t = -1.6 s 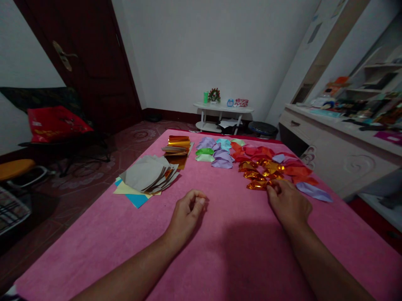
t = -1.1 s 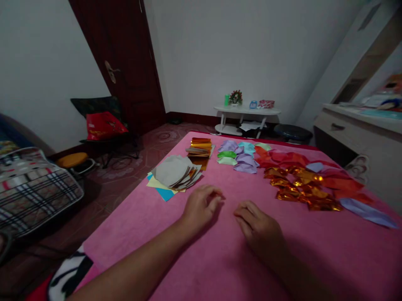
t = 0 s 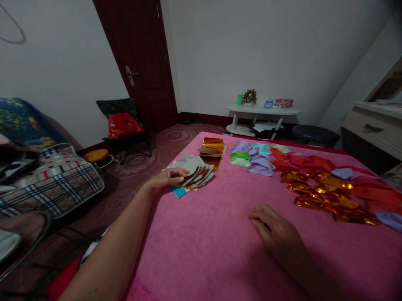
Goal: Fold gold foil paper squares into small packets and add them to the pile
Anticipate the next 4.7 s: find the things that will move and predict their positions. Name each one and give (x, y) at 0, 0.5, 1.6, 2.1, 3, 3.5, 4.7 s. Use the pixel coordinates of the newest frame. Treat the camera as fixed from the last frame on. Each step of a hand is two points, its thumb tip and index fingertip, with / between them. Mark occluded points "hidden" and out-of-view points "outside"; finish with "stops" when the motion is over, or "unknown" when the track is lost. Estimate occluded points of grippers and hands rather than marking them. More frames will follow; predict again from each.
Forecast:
gold foil sheet with grey back: (185, 168) (188, 164) (245, 199) (244, 203) (245, 214) (246, 224) (240, 200)
left hand: (186, 181)/(186, 178) (190, 165)/(189, 165) (237, 208)/(236, 204) (237, 201)/(234, 197) (234, 194)/(231, 209) (240, 204)/(232, 218) (247, 211)/(242, 207)
right hand: (256, 220)/(250, 222) (258, 219)/(251, 217) (258, 202)/(258, 196) (253, 204)/(256, 192) (259, 200)/(261, 215) (247, 208)/(249, 214) (244, 208)/(247, 217)

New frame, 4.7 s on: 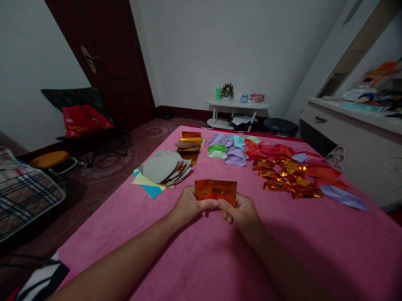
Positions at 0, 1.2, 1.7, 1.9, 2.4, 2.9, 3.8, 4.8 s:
gold foil sheet with grey back: (215, 192) (221, 190) (219, 190) (218, 189) (218, 187) (218, 188) (228, 195) (228, 195)
left hand: (220, 202)/(217, 198) (209, 187)/(211, 192) (212, 192)/(212, 194) (211, 189)/(212, 193) (210, 189)/(212, 193) (211, 190)/(213, 195) (217, 199)/(220, 193) (219, 205)/(221, 203)
right hand: (219, 199)/(222, 207) (242, 198)/(227, 189) (241, 199)/(226, 190) (235, 202)/(223, 190) (230, 204)/(224, 190) (229, 203)/(223, 190) (242, 188)/(235, 190) (240, 188)/(234, 193)

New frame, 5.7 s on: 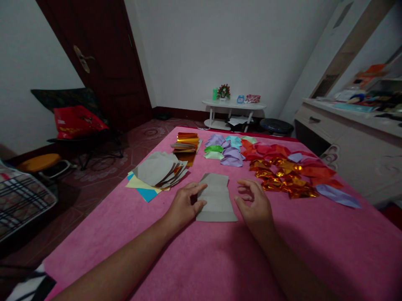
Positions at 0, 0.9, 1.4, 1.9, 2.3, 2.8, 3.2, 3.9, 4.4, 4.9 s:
gold foil sheet with grey back: (215, 198) (212, 195) (213, 193) (214, 193) (212, 190) (213, 193) (221, 190) (216, 192) (216, 193) (215, 189)
left hand: (206, 202)/(210, 186) (203, 196)/(208, 202) (206, 203)/(203, 200) (212, 212)/(214, 204) (208, 201)/(212, 201) (202, 185)/(201, 187) (208, 193)/(203, 191) (212, 217)/(223, 197) (211, 203)/(213, 207) (209, 201)/(199, 174)
right hand: (238, 196)/(236, 184) (227, 207)/(225, 212) (229, 202)/(229, 202) (229, 210)/(221, 204) (227, 200)/(222, 202) (225, 197)/(222, 198) (230, 197)/(230, 186) (231, 205)/(222, 204) (227, 195)/(228, 187) (225, 194)/(229, 192)

